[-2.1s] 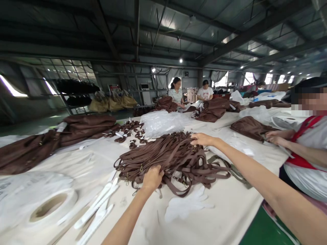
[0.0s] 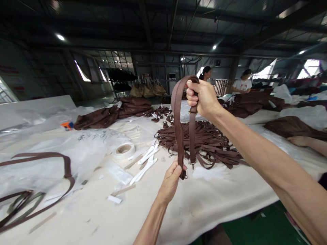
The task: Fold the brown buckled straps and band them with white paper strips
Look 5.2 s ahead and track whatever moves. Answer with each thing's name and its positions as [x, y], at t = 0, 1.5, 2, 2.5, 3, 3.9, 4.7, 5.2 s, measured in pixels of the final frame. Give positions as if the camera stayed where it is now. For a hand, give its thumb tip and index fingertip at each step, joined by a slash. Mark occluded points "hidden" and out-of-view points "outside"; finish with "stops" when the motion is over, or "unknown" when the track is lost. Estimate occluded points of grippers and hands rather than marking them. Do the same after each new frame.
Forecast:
brown buckled strap: [179, 95] [192, 193] [186, 199] [182, 197] [171, 203] [176, 195] [169, 180] [168, 190]
white paper strip: hidden hidden hidden hidden hidden hidden [202, 172] [192, 177]
left hand: [182, 163]/[186, 170] [159, 199]/[162, 199] [159, 197]/[163, 197] [162, 196]/[165, 196] [163, 196]/[165, 199] [169, 200]/[170, 195] [169, 189]/[168, 193] [167, 198]/[169, 204]
right hand: [185, 80]/[190, 87] [216, 199]/[210, 184] [199, 198]/[188, 203] [190, 198]/[193, 203] [183, 195]/[182, 197] [189, 191]/[185, 192] [205, 177]/[205, 174] unknown

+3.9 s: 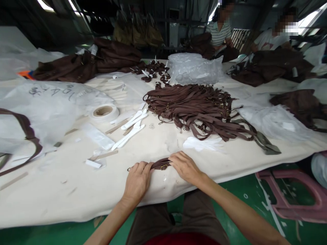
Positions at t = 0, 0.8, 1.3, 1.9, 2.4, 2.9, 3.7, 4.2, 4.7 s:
brown buckled strap: [159, 165] [152, 153] [148, 163] [166, 161] [170, 162] [170, 164] [168, 161] [164, 167] [169, 172]
white paper strip: hidden [192, 143] [180, 148] [159, 158] [176, 183] [170, 175] [163, 168] [165, 169] [163, 165]
left hand: [152, 169]/[153, 164] [149, 163]/[150, 164] [145, 173]/[149, 175] [162, 175]/[159, 164] [162, 170]/[162, 171] [162, 171]/[163, 164] [160, 171]/[162, 166] [160, 171]/[161, 165] [160, 177]/[167, 169]
right hand: [174, 163]/[170, 163] [194, 148]/[195, 146] unknown

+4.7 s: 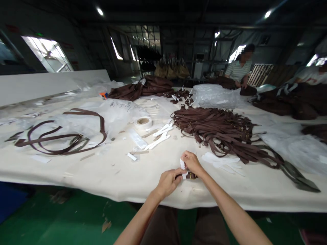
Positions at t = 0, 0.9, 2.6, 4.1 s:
brown buckled strap: [188, 176] [190, 101] hidden hidden
white paper strip: [183, 168] [186, 98] hidden hidden
left hand: [180, 177]/[186, 173] [154, 167]/[157, 168] [154, 156]/[154, 159] [162, 136]/[165, 135]
right hand: [182, 157]/[182, 159] [196, 88]/[198, 88] unknown

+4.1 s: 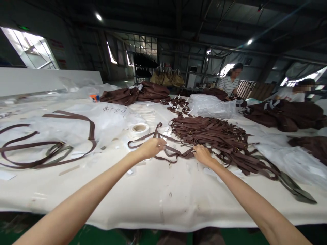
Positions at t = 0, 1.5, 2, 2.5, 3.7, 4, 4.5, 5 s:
brown buckled strap: [176, 152] [186, 84] [215, 114] [201, 134] [192, 162] [207, 175] [197, 143] [200, 102]
brown strap with brass clasp: [148, 135] [171, 155] stops
left hand: [164, 146]/[166, 145] [204, 27]/[200, 44] [190, 156]/[186, 162] [154, 199]/[155, 204] [165, 163]/[165, 168] [191, 179]/[186, 191] [171, 142]/[169, 149] [174, 153]/[175, 158]
right hand: [194, 153]/[192, 152] [204, 48]/[195, 49] unknown

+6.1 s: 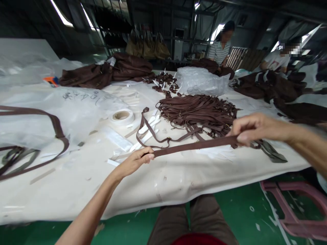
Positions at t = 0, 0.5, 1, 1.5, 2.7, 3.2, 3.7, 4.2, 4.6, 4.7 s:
brown buckled strap: [194, 146] [188, 162] [182, 169] [178, 166] [168, 156] [170, 157] [171, 158] [172, 146] stops
right hand: [234, 132]/[237, 139] [207, 175]/[203, 157] [189, 173]/[182, 171] [185, 172]/[186, 172] [166, 156]/[166, 159] unknown

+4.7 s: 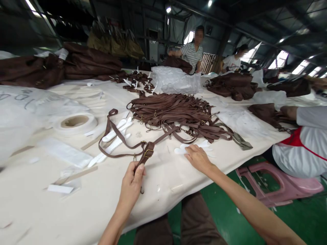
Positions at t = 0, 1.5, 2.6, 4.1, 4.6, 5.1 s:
brown buckled strap: [145, 155] [180, 166] [181, 172] hidden hidden [167, 115]
white paper strip: [184, 150] [167, 167] [176, 179] hidden hidden [162, 109]
left hand: [142, 165]/[142, 173] [174, 175]/[170, 176] [170, 178]/[171, 173] unknown
right hand: [187, 154]/[186, 152] [177, 173]/[178, 188] [179, 177]/[178, 184] [188, 196]/[192, 196] unknown

